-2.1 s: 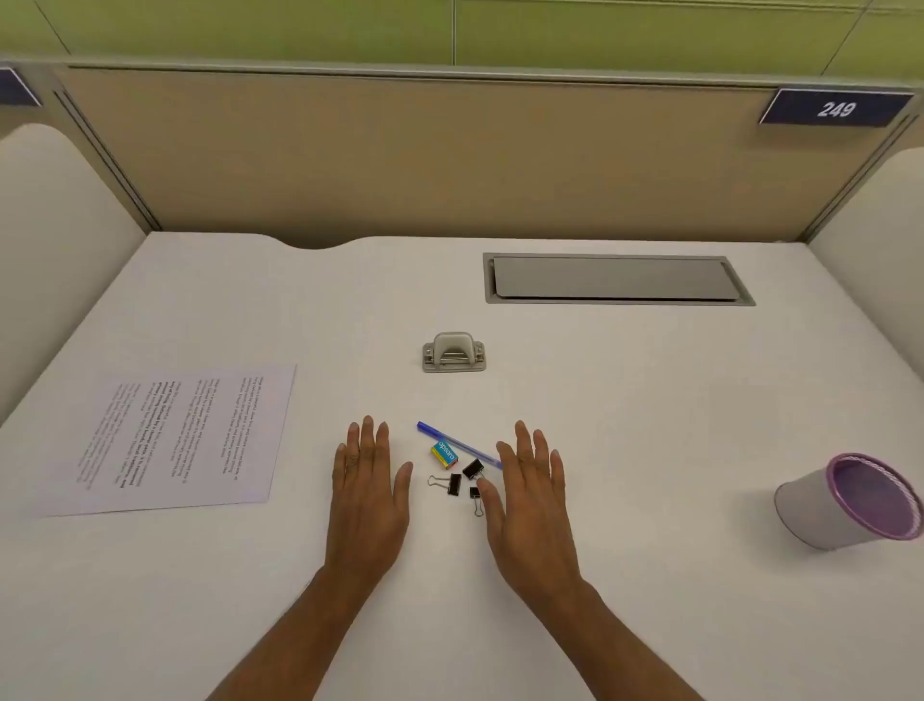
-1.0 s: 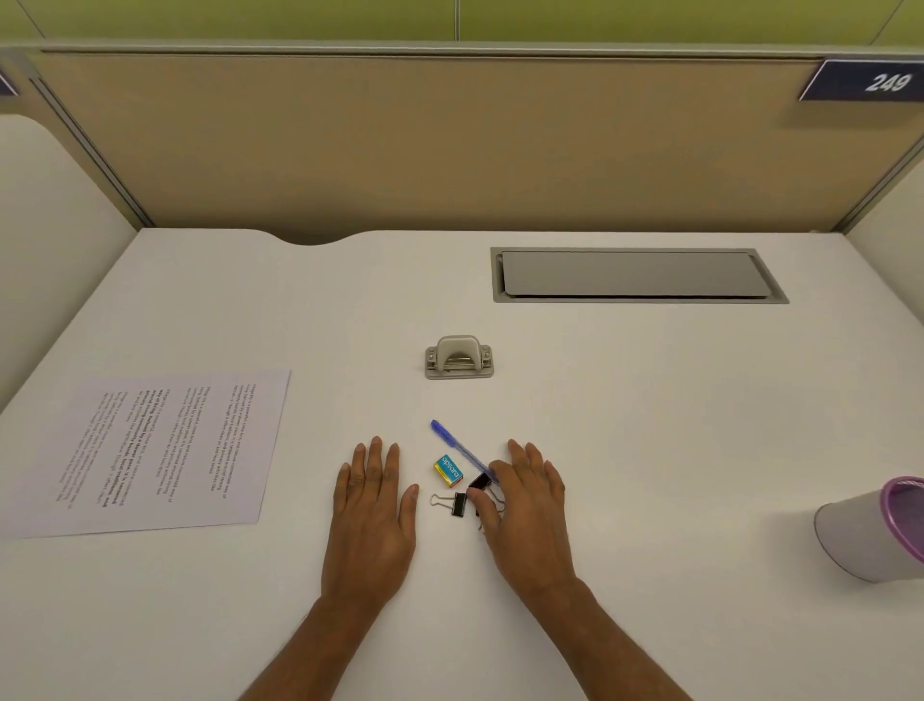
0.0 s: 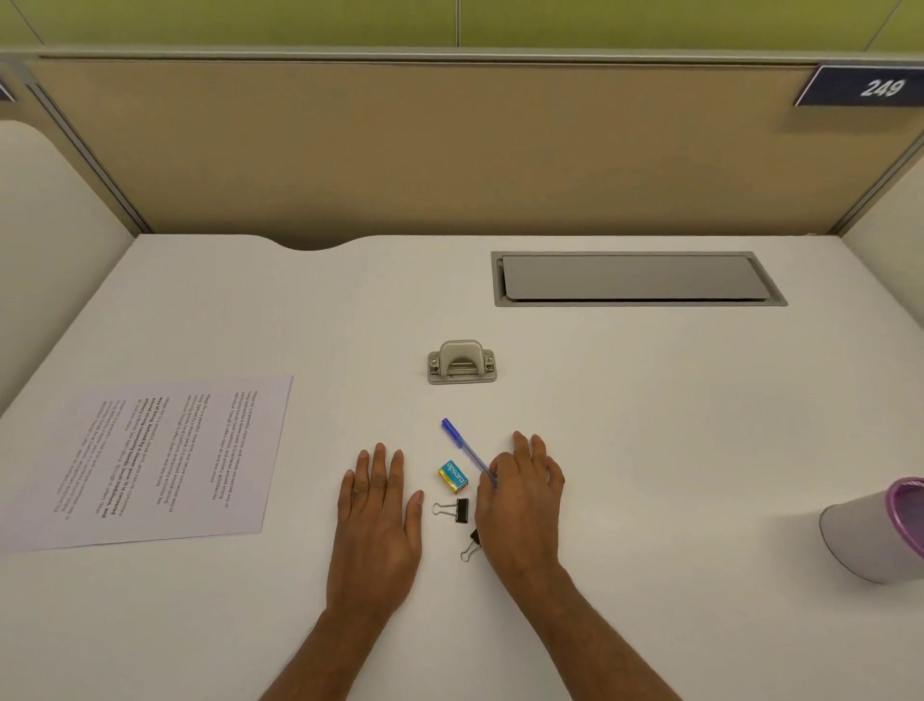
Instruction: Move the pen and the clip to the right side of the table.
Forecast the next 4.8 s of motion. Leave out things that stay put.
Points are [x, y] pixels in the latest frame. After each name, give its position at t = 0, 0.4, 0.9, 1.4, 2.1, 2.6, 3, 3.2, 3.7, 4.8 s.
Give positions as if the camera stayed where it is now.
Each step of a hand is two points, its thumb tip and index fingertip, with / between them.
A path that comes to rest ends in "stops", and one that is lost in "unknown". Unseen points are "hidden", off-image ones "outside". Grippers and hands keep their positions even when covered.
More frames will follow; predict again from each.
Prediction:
blue pen: [471, 454] [602, 406] [738, 388] [747, 387] stops
black binder clip: [456, 510] [456, 510] [456, 510] [456, 510] [456, 510] [456, 510] [456, 510] [457, 509] [469, 508] [489, 502]
right hand: [493, 471]/[495, 468] [613, 437]/[611, 434] [744, 413]/[740, 416] [748, 405]/[762, 402] [494, 525]/[500, 501] [496, 505]/[494, 503] [470, 525]/[474, 507] [451, 533]/[456, 505] [478, 528]/[474, 511] [501, 512]/[492, 507]

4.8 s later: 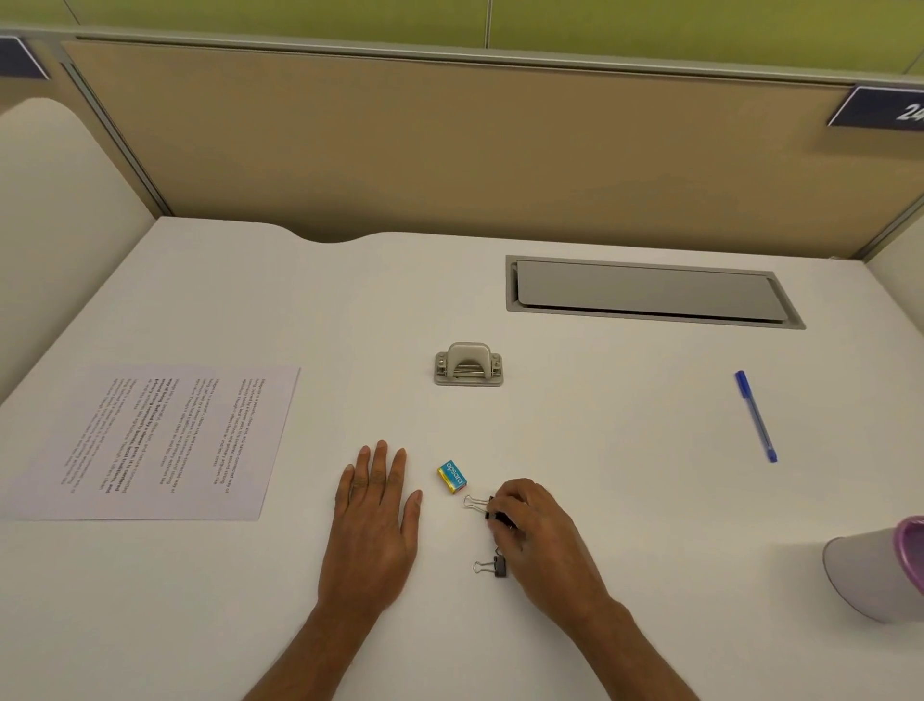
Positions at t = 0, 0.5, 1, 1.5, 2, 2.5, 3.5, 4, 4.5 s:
black binder clip: [505, 520] [637, 459] [738, 424] [741, 417] [749, 422] stops
black binder clip: [487, 507] [626, 441] [740, 408] stops
small black binder clip: [495, 567] [495, 567] [495, 567] [495, 567] [495, 567] [495, 567] [460, 459] [449, 471] [612, 424]
blue and yellow eraser: [452, 476] [452, 476] [452, 476] [452, 476] [452, 476] [452, 476] [452, 476] [454, 481] [613, 434]
left hand: [411, 497]/[398, 453] [417, 495]/[401, 457] [420, 482]/[391, 452] [430, 482]/[428, 430] [411, 500]/[397, 458] [411, 498]/[397, 454] [412, 496]/[398, 453] [415, 496]/[401, 453] [419, 486]/[395, 462]
right hand: [498, 518]/[490, 513] [627, 454]/[620, 447] [743, 417]/[738, 413] [756, 416]/[741, 413] [625, 451]/[629, 440] [470, 600]/[463, 559] [455, 469]/[459, 454] [448, 476]/[447, 467] [604, 434]/[605, 423]

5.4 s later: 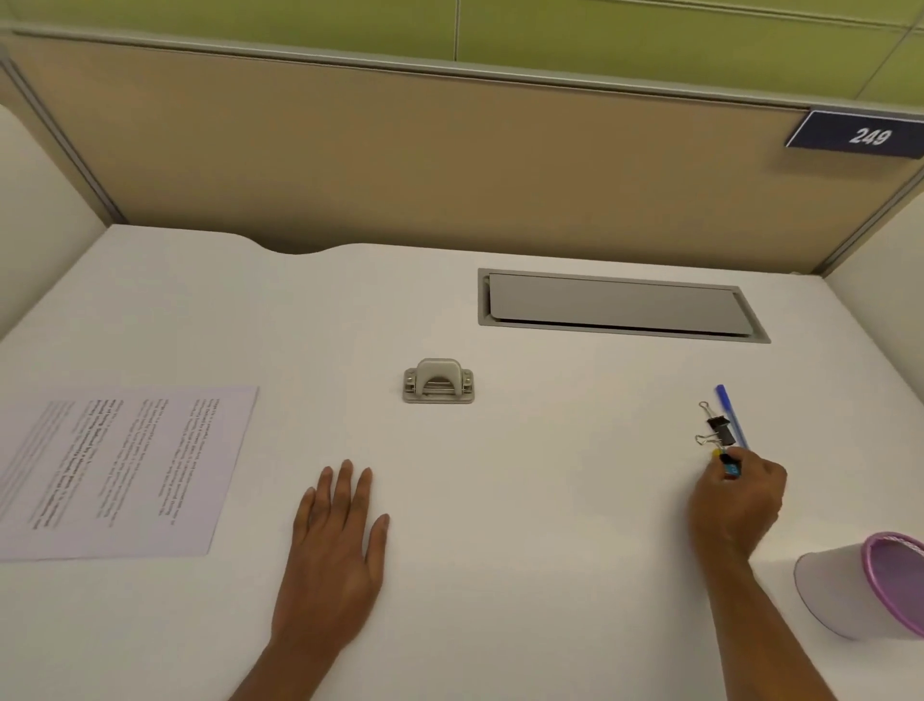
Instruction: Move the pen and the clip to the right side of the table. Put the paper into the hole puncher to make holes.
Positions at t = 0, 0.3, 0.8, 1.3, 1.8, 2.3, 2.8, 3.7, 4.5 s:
left hand: [378, 522]/[364, 475] [378, 523]/[364, 475] [376, 522]/[362, 476] [333, 517]/[313, 464] [117, 532]/[95, 472] outside [10, 488]/outside [21, 470]/outside outside
right hand: [721, 463]/[727, 453] [709, 467]/[732, 451] [569, 505]/[576, 483] [443, 541]/[441, 509] [298, 532]/[324, 481] [181, 502]/[216, 459] [179, 513]/[202, 473] [181, 525]/[203, 492] [170, 515]/[196, 478]

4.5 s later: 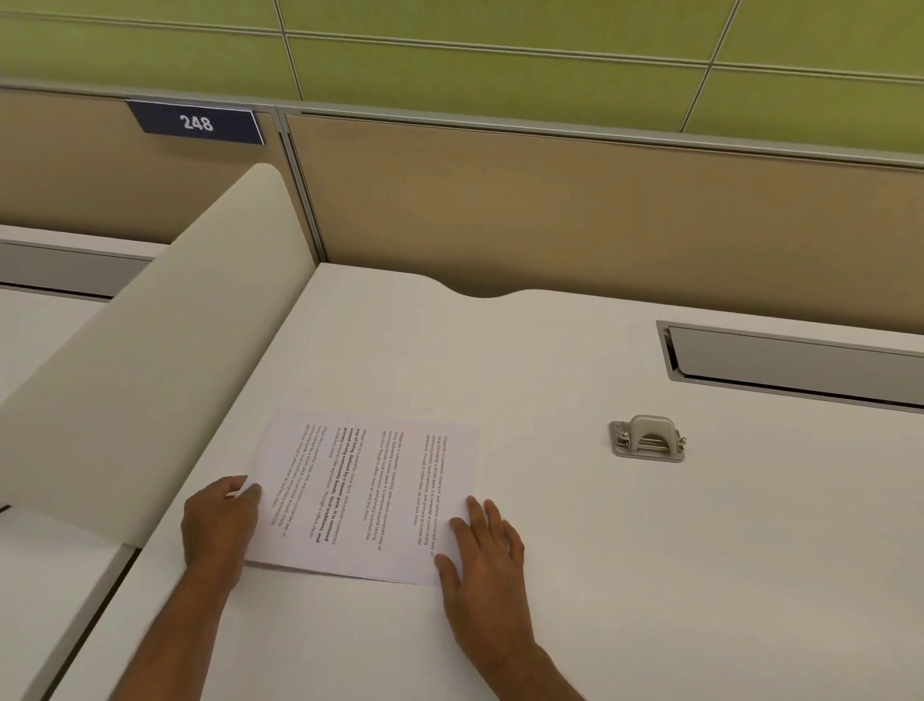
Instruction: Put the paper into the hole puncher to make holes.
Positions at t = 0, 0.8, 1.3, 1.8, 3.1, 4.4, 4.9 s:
printed paper sheets: [364, 494] [365, 490] [413, 489] [568, 521] [664, 538] [661, 536] [659, 527]
left hand: [253, 490]/[251, 482] [257, 489]/[255, 484] [300, 490]/[298, 484] [456, 513]/[466, 510] [564, 533]/[570, 530] [568, 534]/[579, 531] [570, 525]/[579, 520]
right hand: [441, 549]/[449, 514] [471, 520]/[475, 508] [522, 524]/[506, 517] [693, 562]/[676, 569] [793, 572]/[781, 577] [790, 565]/[780, 565] [787, 554]/[777, 556]

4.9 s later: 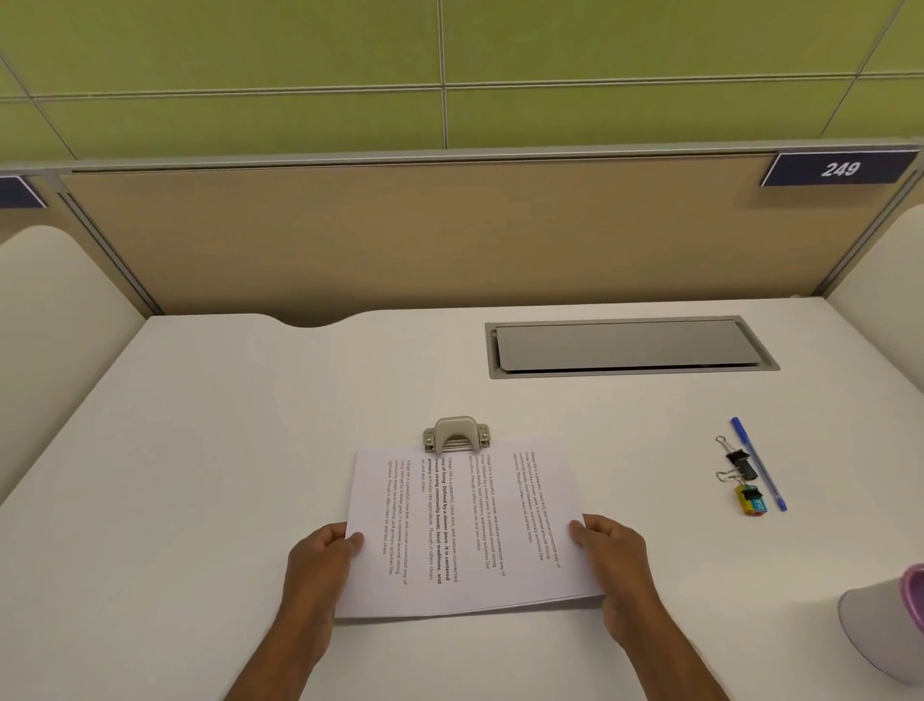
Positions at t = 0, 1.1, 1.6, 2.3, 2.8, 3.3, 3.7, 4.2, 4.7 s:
grey hole puncher: [456, 435] [456, 435] [456, 435] [456, 435] [456, 435] [456, 435] [456, 435] [435, 440] [431, 439]
left hand: [358, 544]/[368, 536] [357, 540]/[367, 534] [358, 534]/[349, 523] [368, 550]/[361, 516] [428, 528]/[403, 481] [425, 527]/[412, 496] [423, 520]/[412, 482] stops
right hand: [573, 531]/[562, 534] [577, 510]/[573, 506] [574, 508]/[584, 487] [568, 514]/[577, 487] [482, 445]/[486, 427] [450, 404]/[453, 392] [442, 390]/[443, 383] [441, 403]/[439, 382] [432, 397]/[435, 383]

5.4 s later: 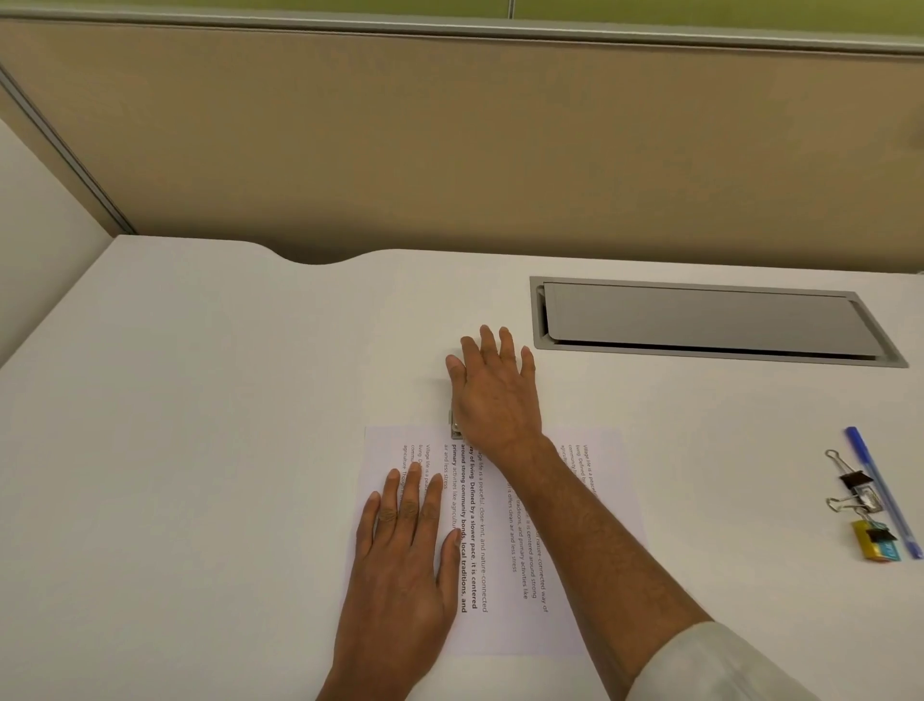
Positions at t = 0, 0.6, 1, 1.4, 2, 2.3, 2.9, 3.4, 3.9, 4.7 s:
grey hole puncher: [459, 422] [460, 421] [461, 424] [460, 423] [461, 425] [461, 425] [463, 426] [484, 425] stops
right hand: [456, 368]/[467, 337] [455, 367]/[468, 336] [452, 367]/[469, 337] [451, 366]/[469, 337] [447, 364]/[473, 330] [445, 366]/[471, 332] [448, 360]/[469, 332] [481, 378]/[475, 371] [621, 474]/[629, 458] [619, 552]/[667, 523]

